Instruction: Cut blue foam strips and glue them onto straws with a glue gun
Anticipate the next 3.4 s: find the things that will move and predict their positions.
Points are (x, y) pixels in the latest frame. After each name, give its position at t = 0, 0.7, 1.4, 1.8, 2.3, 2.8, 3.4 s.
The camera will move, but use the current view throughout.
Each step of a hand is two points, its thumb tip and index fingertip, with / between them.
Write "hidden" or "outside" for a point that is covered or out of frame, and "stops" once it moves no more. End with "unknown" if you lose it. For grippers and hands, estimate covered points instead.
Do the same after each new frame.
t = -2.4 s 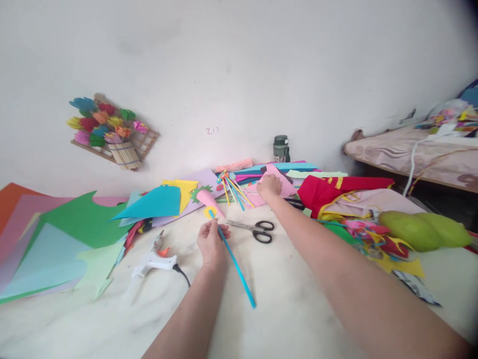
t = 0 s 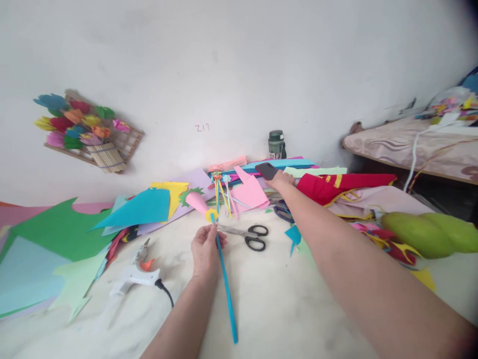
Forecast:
right hand: (265, 181)/(280, 174) (263, 179)/(273, 171) (268, 176)/(272, 174) (280, 182)/(276, 177) (274, 193)/(276, 180) (273, 195)/(276, 182) (272, 186)/(274, 182)

